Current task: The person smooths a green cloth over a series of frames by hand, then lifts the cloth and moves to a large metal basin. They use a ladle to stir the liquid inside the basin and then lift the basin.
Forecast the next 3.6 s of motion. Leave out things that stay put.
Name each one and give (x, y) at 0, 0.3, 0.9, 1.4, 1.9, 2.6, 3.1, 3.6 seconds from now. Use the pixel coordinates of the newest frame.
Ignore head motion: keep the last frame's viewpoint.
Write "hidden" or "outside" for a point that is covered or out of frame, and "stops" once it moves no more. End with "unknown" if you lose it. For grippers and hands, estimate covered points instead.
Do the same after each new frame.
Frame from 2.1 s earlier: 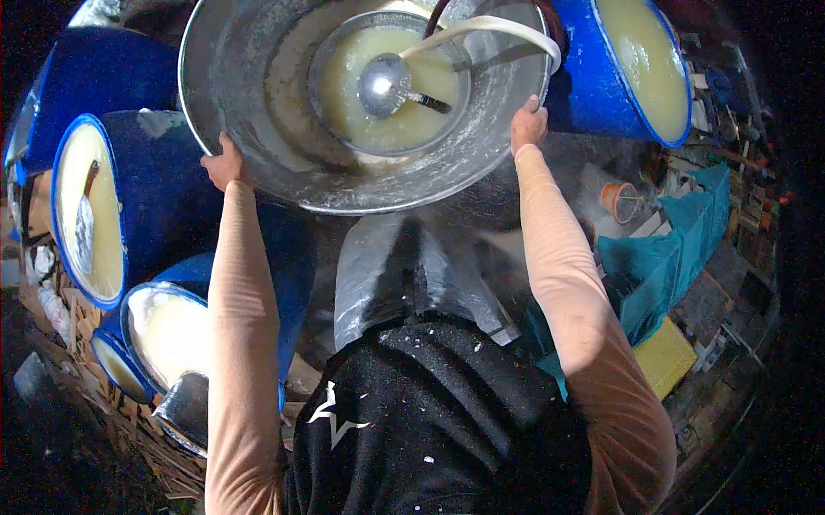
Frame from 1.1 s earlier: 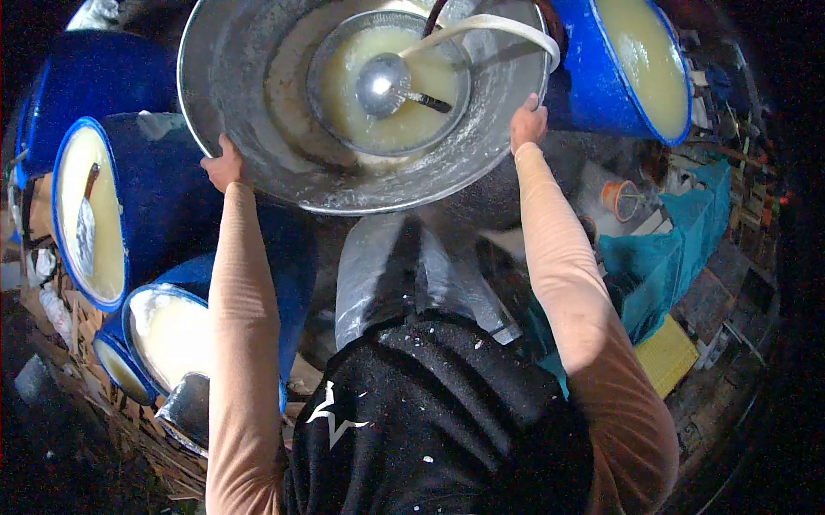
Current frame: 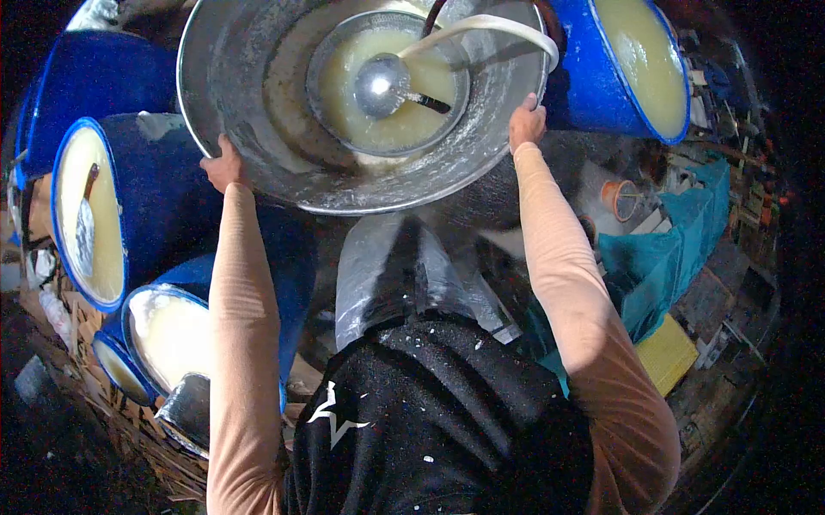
large metal basin: (362, 80) (362, 80) (363, 81) (363, 80) (363, 81) (364, 80) (372, 61) (385, 50)

